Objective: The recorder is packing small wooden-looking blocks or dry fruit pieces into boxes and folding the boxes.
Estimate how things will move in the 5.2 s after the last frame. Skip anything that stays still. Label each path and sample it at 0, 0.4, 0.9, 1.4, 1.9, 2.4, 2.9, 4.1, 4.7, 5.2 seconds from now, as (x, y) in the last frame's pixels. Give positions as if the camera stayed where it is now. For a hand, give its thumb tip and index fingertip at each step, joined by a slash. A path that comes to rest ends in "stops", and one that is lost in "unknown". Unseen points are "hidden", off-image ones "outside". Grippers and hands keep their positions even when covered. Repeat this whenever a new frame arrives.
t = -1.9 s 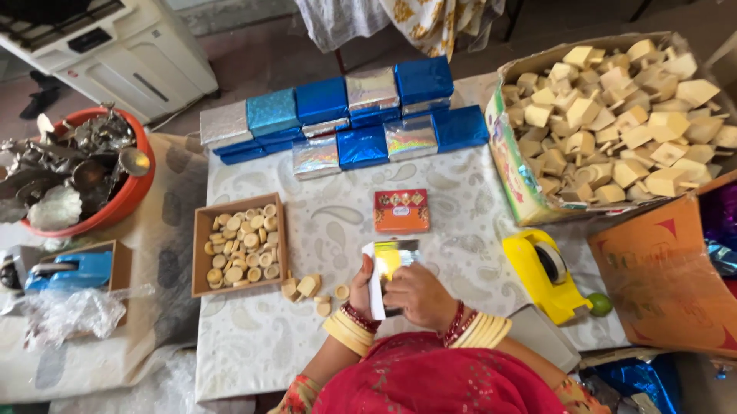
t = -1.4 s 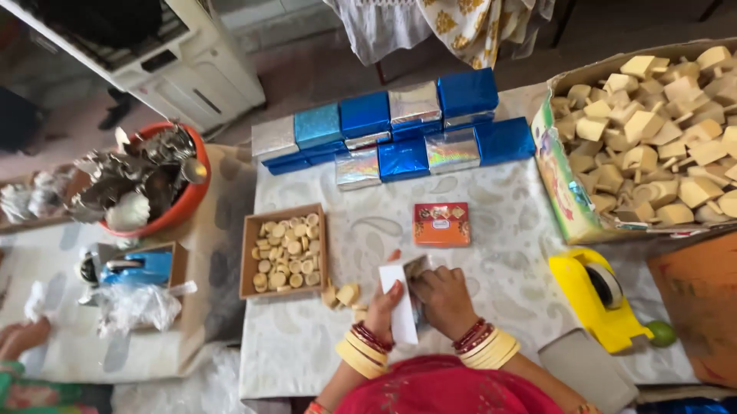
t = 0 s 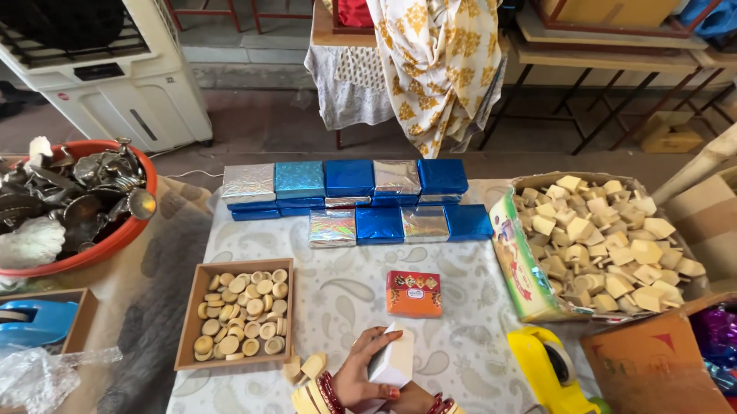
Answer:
small white box with silver lining: (391, 356) (387, 367) (394, 370) (383, 363) (400, 348) (391, 349) (390, 333) (368, 352) (367, 362) (388, 365)
small white wiping cloth: hidden (426, 347) (407, 327) (401, 335) (404, 331) (406, 328) (430, 332) (378, 326) hidden hidden
left hand: (397, 397)/(397, 334) (372, 382)/(383, 323) outside/(395, 344) (382, 374)/(377, 345) (384, 378)/(376, 329) (378, 357)/(373, 319) (360, 345)/(355, 316) (361, 337)/(373, 326) (359, 352)/(367, 341) (357, 360)/(370, 352)
right hand: outside/(376, 395) (431, 354)/(419, 333) (423, 349)/(412, 321) (407, 349)/(403, 326) (424, 337)/(418, 319) (405, 348)/(404, 331) (424, 341)/(425, 323) (371, 323)/(369, 285) (362, 360)/(363, 317) (427, 318)/(417, 333)

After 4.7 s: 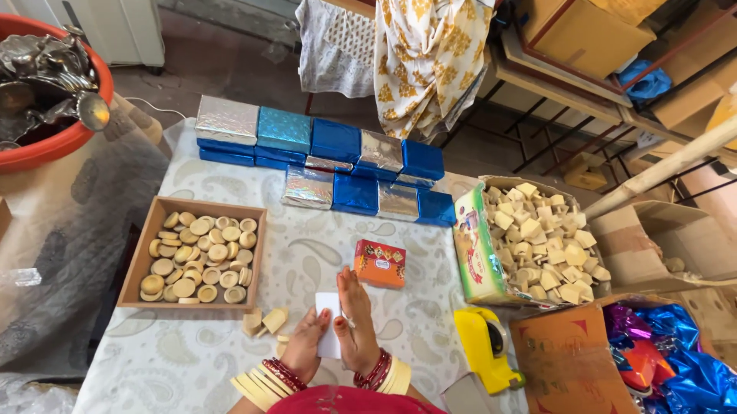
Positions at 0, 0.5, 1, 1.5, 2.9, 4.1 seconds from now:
small white box with silver lining: (329, 324) (345, 330) (336, 341) (314, 332) (314, 300) (322, 321)
left hand: (323, 314)/(331, 305) (322, 320)/(335, 314) (327, 327)/(332, 314) (281, 312)/(310, 306) (293, 291)/(307, 281) (311, 301)/(318, 285)
right hand: (341, 316)/(343, 276) (385, 291)/(370, 304) (369, 311)/(343, 313) (325, 346)/(337, 344) (333, 305)/(326, 288) (337, 307)/(339, 295)

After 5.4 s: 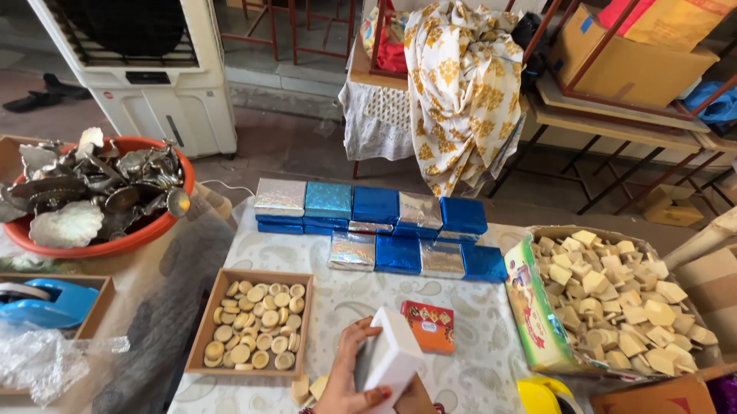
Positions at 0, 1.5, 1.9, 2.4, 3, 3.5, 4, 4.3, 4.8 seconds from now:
small white box with silver lining: (388, 355) (395, 375) (396, 406) (369, 402) (384, 383) (394, 330) (396, 320) (385, 348) (359, 324)
small white wiping cloth: hidden (417, 344) (412, 339) (402, 331) (387, 318) (421, 267) (403, 278) (460, 321) (364, 321)
left hand: (388, 390)/(377, 329) (389, 396)/(387, 348) outside/(391, 402) outside/(352, 345) (402, 406)/(388, 303) (409, 355)/(401, 264) (405, 330)/(398, 296) (368, 313)/(352, 299) (343, 302)/(330, 297)

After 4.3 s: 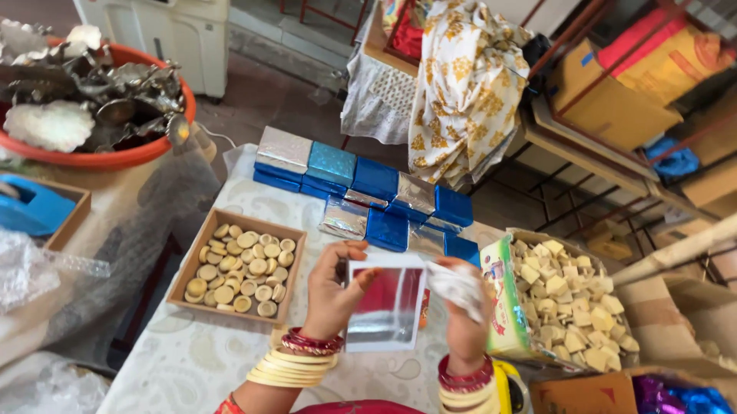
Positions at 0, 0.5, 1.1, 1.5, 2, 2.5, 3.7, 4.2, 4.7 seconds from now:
small white box with silver lining: (385, 304) (365, 279) (382, 293) (377, 289) (391, 309) (363, 305) (376, 273) (397, 302) (380, 278)
small white wiping cloth: (457, 289) (374, 275) (391, 282) hidden hidden hidden (388, 297) (438, 271) hidden
left hand: (374, 271)/(361, 256) (354, 257)/(342, 251) (372, 273)/(371, 257) (366, 273)/(366, 256) (381, 291)/(384, 272) (340, 266)/(348, 253) (344, 290)/(359, 274) (374, 316)/(389, 301) (365, 295)/(380, 280)
right hand: (447, 291)/(448, 266) (379, 300)/(386, 270) (387, 297)/(382, 291) (368, 305)/(365, 299) (386, 295)/(382, 291) (367, 358)/(372, 344) (407, 292)/(405, 259) (442, 278)/(441, 246) (379, 320)/(380, 296)

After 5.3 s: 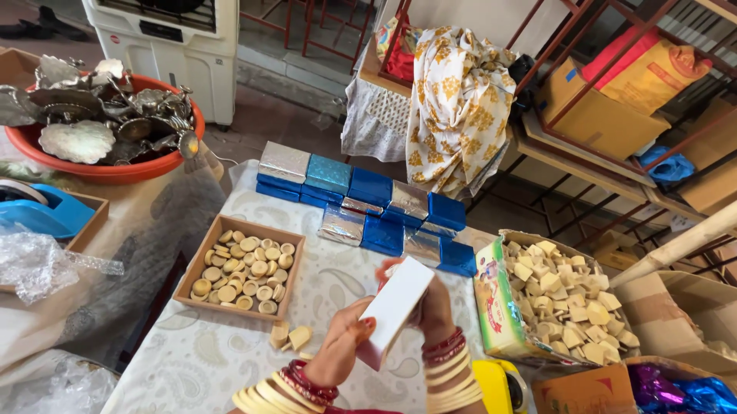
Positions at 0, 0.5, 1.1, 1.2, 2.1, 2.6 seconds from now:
small white box with silver lining: (394, 310) (401, 295) (378, 294) (379, 296) (340, 284) (337, 301)
small white wiping cloth: hidden hidden (416, 251) (405, 251) (386, 375) (392, 383)
left hand: (371, 322)/(389, 314) (376, 331)/(367, 290) (378, 321)/(345, 302) (381, 323)/(352, 304) (351, 319)/(351, 299) (349, 347)/(350, 312)
right hand: (417, 266)/(391, 262) (428, 281)/(412, 269) (419, 256)/(398, 257) (417, 258)/(391, 262) (390, 379)/(397, 370) (394, 387)/(401, 375)

